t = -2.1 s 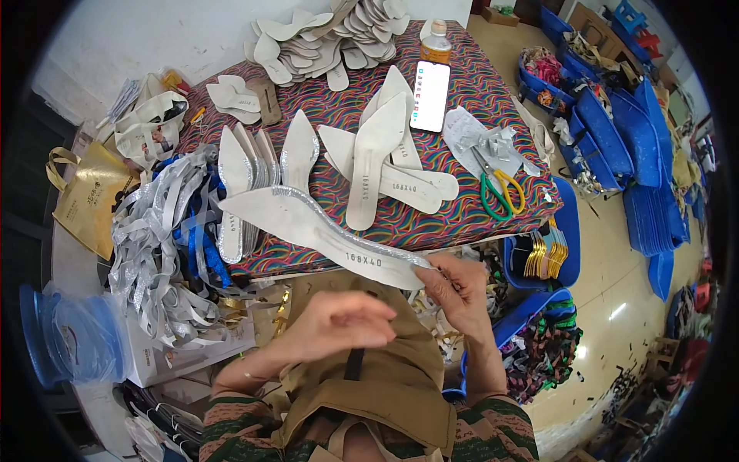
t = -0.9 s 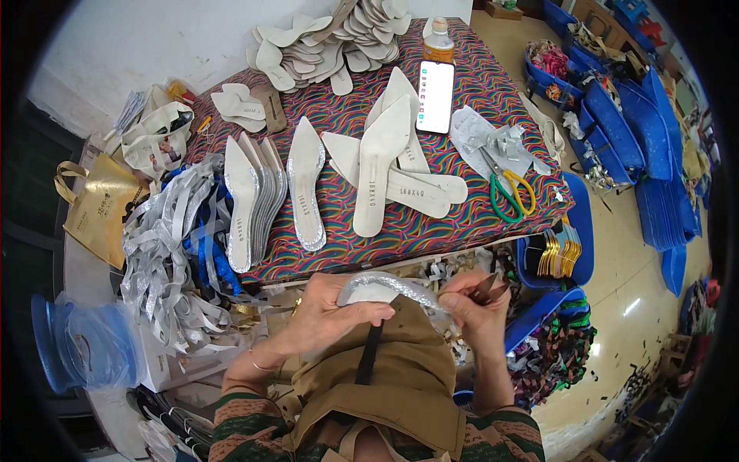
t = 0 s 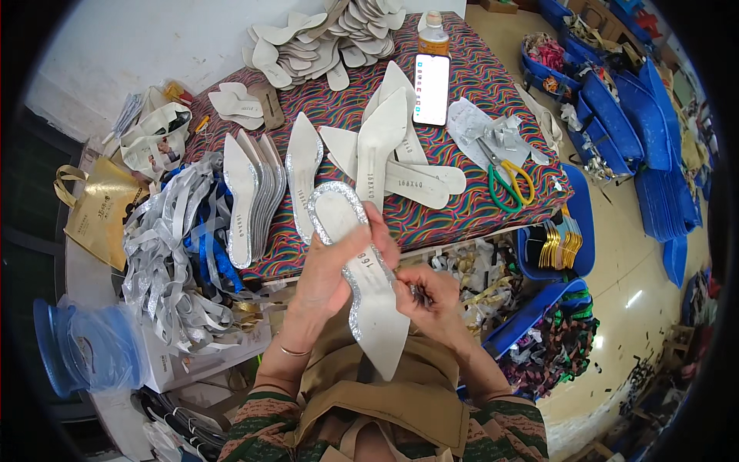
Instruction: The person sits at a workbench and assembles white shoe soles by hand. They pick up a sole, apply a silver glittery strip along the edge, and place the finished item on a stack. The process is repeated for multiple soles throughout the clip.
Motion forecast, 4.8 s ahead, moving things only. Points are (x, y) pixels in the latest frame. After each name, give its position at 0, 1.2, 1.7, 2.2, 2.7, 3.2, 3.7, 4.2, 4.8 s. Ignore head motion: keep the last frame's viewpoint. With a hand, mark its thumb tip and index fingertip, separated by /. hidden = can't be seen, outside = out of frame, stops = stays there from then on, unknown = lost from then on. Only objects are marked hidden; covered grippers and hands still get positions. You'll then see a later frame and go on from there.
white pointed shoe sole: (361, 275) (281, 240) (333, 239) (343, 248) (330, 247) (352, 240) (386, 275) (393, 281) (383, 230)
silver glittery strip: (393, 277) (462, 193) (448, 194) (455, 190) (470, 180) stops
small thread snips: (420, 296) (609, 146) (393, 246) (386, 232) (413, 267) (421, 270) hidden hidden hidden
left hand: (362, 228)/(383, 215) (274, 211)/(282, 213) (319, 204)/(327, 205) (327, 214)/(337, 214) (362, 232)/(372, 227) (386, 233)/(393, 226) (411, 291)/(414, 286) (418, 295)/(418, 282) (411, 291)/(405, 256)
right hand: (397, 286)/(401, 281) (582, 155)/(583, 159) (406, 243)/(389, 253) (393, 244)/(385, 248) (390, 256)/(402, 264) (404, 269)/(406, 270) (395, 210)/(403, 222) (402, 218)/(394, 218) (421, 186)/(393, 209)

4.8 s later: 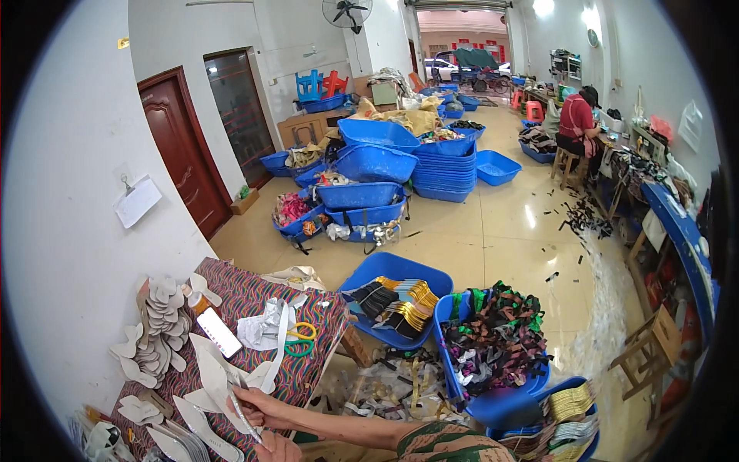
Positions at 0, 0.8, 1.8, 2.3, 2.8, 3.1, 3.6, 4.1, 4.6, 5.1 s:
white pointed shoe sole: (248, 422) (272, 456) (201, 424) stops
white pointed shoe sole: (215, 377) (215, 377) (215, 377) (215, 377) (215, 377) (215, 377) (215, 400) (256, 445) (257, 447) (252, 441)
silver glittery strip: (279, 349) (279, 349) (283, 370) (297, 375) (299, 430) (284, 410) (272, 403) (276, 408) (278, 416) (280, 417)
small thread snips: hidden hidden (263, 390) (298, 406) (276, 389) (264, 378) (257, 374) (280, 403) (282, 416) (272, 402)
left hand: (280, 435)/(275, 425) (238, 435)/(241, 422) (230, 443)/(223, 438) (268, 413)/(275, 401) (276, 420)/(277, 417) (241, 399)/(227, 395) (214, 394)/(204, 391) (253, 436)/(253, 430) (254, 435)/(255, 430) (251, 429)/(250, 422)
right hand: (234, 387)/(235, 408) (263, 403)/(266, 412) (279, 403)/(259, 396) (299, 409)/(283, 404) (308, 419)/(305, 414) (253, 386)/(254, 390) (252, 386)/(252, 391) (273, 417)/(263, 412) (271, 423)/(264, 421) (264, 414)/(262, 416)

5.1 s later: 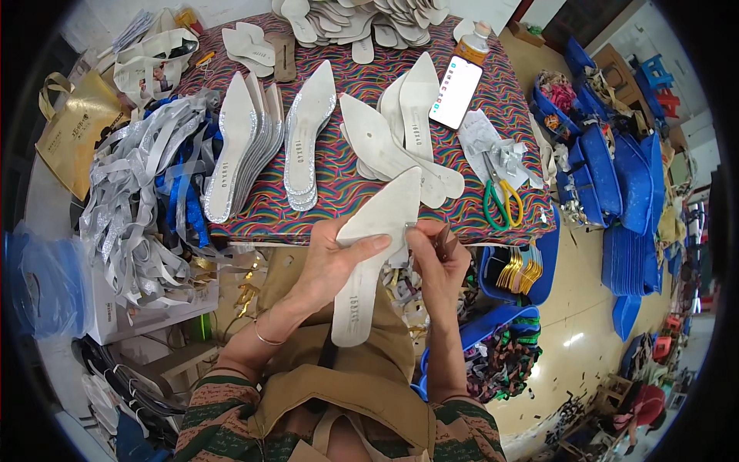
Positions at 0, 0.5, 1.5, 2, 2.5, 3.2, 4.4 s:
white pointed shoe sole: (369, 254) (369, 252) (391, 227) (399, 241) (344, 185) (314, 218) (342, 270)
silver glittery strip: (405, 240) (403, 251) (418, 241) (408, 256) (378, 270) (382, 260) (429, 276)
small thread snips: (445, 244) (409, 280) (442, 255) hidden hidden hidden hidden
left hand: (387, 240)/(391, 225) (393, 240)/(396, 224) (398, 251)/(406, 253) (403, 270)/(411, 254) (366, 207)/(375, 205) (355, 235)/(366, 237) (361, 297)/(360, 274)
right hand: (415, 238)/(410, 233) (386, 272)/(379, 267) (412, 254)/(413, 241) (416, 241)/(417, 244) (381, 295)/(381, 277) (397, 285)/(398, 275) (464, 267)/(468, 260)

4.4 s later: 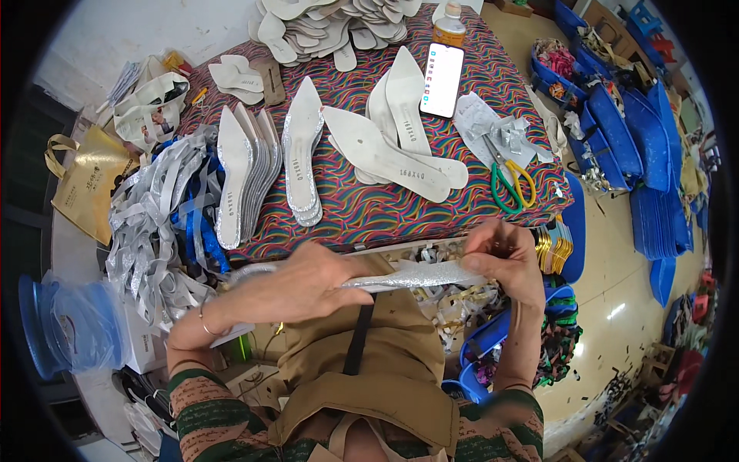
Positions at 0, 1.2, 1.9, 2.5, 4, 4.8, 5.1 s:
white pointed shoe sole: (329, 281) (370, 261) (348, 203) (355, 212) (392, 280) (389, 288) (394, 293)
silver glittery strip: (430, 274) (401, 270) (442, 203) (428, 184) (417, 194) stops
small thread snips: hidden (436, 279) (534, 192) hidden hidden (448, 230) (451, 228)
left hand: (365, 303)/(363, 280) (398, 250)/(415, 232) (345, 160)/(353, 162) (341, 176)/(349, 176) (423, 293)/(427, 285) (418, 298)/(419, 295) (420, 302)/(422, 297)
right hand: (466, 260)/(469, 251) (396, 276)/(402, 265) (511, 196)/(511, 187) (406, 214)/(397, 217) (420, 211)/(420, 226) (421, 231)/(412, 232) (420, 235)/(411, 237)

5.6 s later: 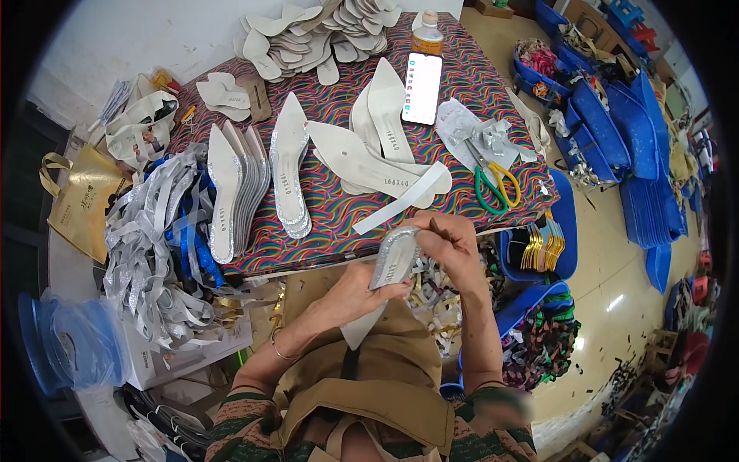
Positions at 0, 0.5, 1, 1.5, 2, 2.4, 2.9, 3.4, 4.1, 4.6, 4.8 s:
white pointed shoe sole: (385, 283) (389, 285) (370, 261) (342, 267) (302, 276) (284, 153) stops
small thread snips: (429, 211) (422, 191) (435, 202) (436, 200) (364, 215) (386, 223) (467, 177) (532, 140) (475, 294) (557, 169) (472, 192)
bunch of silver strip scraps: (495, 140) (495, 140) (495, 140) (495, 140) (495, 140) (495, 140) (495, 140) (508, 119) (409, 209) (363, 209) (365, 218)
left hand: (407, 288)/(405, 278) (400, 311)/(419, 316) (365, 243)/(403, 251) (345, 232)/(359, 205) (314, 232)/(321, 217) (278, 169)/(264, 158) (333, 215)/(330, 203) (404, 228)/(405, 225) (375, 163)/(386, 159) (347, 186)/(349, 147) (357, 198)/(370, 169)
right hand: (416, 240)/(402, 235) (410, 191)/(384, 210) (402, 202)/(404, 217) (412, 198)/(412, 216) (344, 214)/(334, 230) (387, 226)/(384, 208) (441, 199)/(441, 193) (513, 140)/(518, 134) (455, 282)/(463, 278) (553, 170)/(563, 161) (444, 181)/(435, 172)

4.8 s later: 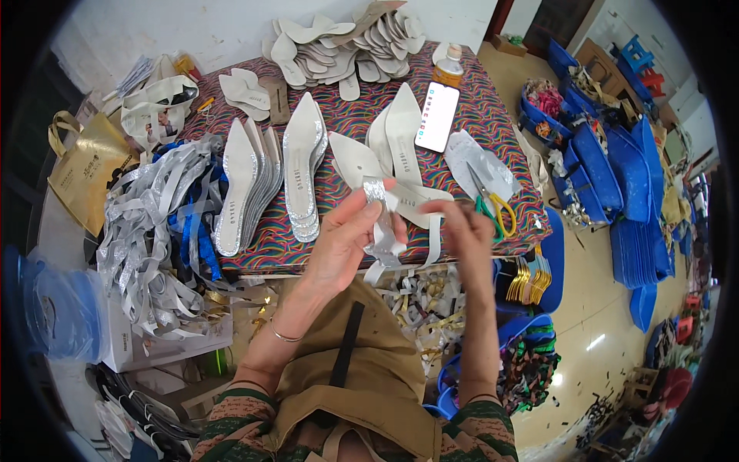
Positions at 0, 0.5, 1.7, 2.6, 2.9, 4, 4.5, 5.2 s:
white pointed shoe sole: (369, 173) (369, 173) (369, 173) (382, 182) (375, 167) (304, 151) (355, 154) (356, 161)
white pointed shoe sole: (424, 194) (424, 194) (424, 194) (416, 187) (406, 196) (413, 169) (398, 158) (398, 158)
small thread snips: (476, 217) (442, 230) (459, 256) (440, 202) (433, 202) (454, 228) (395, 261) (319, 300)
left hand: (376, 209)/(388, 184) (375, 220)/(391, 210) (414, 317)/(419, 299) (355, 180)/(354, 183) (348, 154)/(353, 149) (314, 172)/(306, 131) (366, 175)/(340, 144) (199, 280)/(196, 268)
right hand: (452, 205)/(444, 196) (413, 230)/(412, 231) (445, 253)/(462, 241) (437, 200)/(437, 188) (428, 207)/(432, 193) (445, 221)/(445, 206) (432, 219)/(431, 213) (317, 307)/(309, 297)

